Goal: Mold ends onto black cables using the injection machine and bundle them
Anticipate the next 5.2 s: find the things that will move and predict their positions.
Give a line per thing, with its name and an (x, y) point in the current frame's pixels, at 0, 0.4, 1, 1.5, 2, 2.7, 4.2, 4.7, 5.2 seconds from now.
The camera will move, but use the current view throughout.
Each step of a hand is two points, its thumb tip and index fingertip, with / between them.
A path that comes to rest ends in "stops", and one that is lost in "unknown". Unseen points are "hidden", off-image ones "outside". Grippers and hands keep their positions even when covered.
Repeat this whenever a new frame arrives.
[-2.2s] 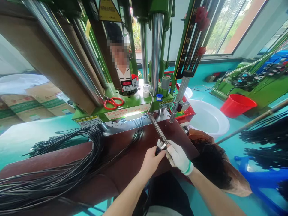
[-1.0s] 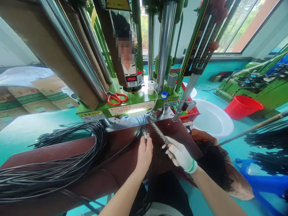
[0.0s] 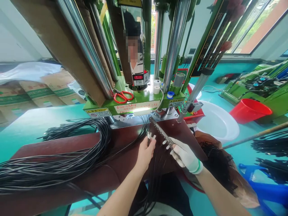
metal connector fixture bar: (163, 134) (160, 136) (160, 136) (159, 137) (158, 137) (155, 141) (163, 128) (156, 125) (156, 125)
small bunch of black cables with silver plugs: (154, 176) (155, 174) (155, 175) (155, 174) (153, 175) (151, 178) (154, 153) (147, 145) (147, 145)
small bunch of black cables: (138, 138) (138, 138) (138, 138) (138, 138) (138, 138) (138, 138) (144, 131) stops
left hand: (156, 139)/(154, 143) (160, 141)/(155, 146) (154, 137)/(151, 149) (155, 137)/(150, 147) (146, 135)/(148, 141) (148, 138)/(146, 146) (146, 115)/(146, 113) stops
right hand: (173, 144)/(166, 139) (171, 146)/(165, 140) (172, 145)/(166, 140) (172, 146)/(165, 140) (172, 146)/(166, 140) (169, 151)/(164, 144) (174, 129)/(173, 132) unknown

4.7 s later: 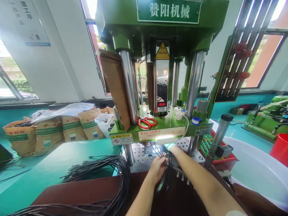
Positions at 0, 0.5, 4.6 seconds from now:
metal connector fixture bar: (181, 172) (181, 172) (192, 179)
small bunch of black cables with silver plugs: (177, 201) (177, 201) outside

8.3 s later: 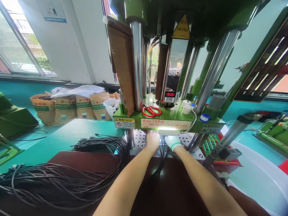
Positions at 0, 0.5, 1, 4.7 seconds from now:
small bunch of black cables with silver plugs: (161, 166) (161, 167) (161, 165) (159, 171)

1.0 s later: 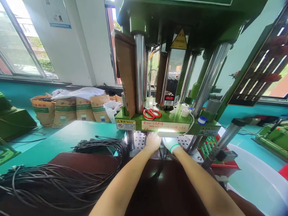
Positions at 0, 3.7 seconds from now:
small bunch of black cables with silver plugs: (161, 167) (158, 173)

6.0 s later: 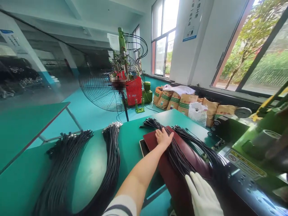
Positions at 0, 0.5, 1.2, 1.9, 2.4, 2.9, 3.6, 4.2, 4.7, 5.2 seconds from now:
large bundle of black cables with black ends: (181, 163) (186, 162) (193, 167) stops
large bundle of black cables with silver plugs: (101, 198) (101, 198) (101, 198) outside (88, 215) outside (71, 178) (67, 180) (76, 211) (89, 212)
left hand: (173, 133)/(162, 128) (183, 130)/(176, 126) (105, 185)/(102, 176) outside/(72, 213) outside/(83, 211) outside/(73, 208) (48, 148)/(58, 143) (51, 158)/(63, 152) outside/(97, 177) outside/(89, 199)
right hand: (197, 192)/(189, 177) (193, 192)/(185, 178) outside/(169, 201) outside/(171, 200) outside/(170, 200) outside/(171, 200) outside outside/(75, 206) (96, 167)/(89, 168) (106, 148)/(104, 153)

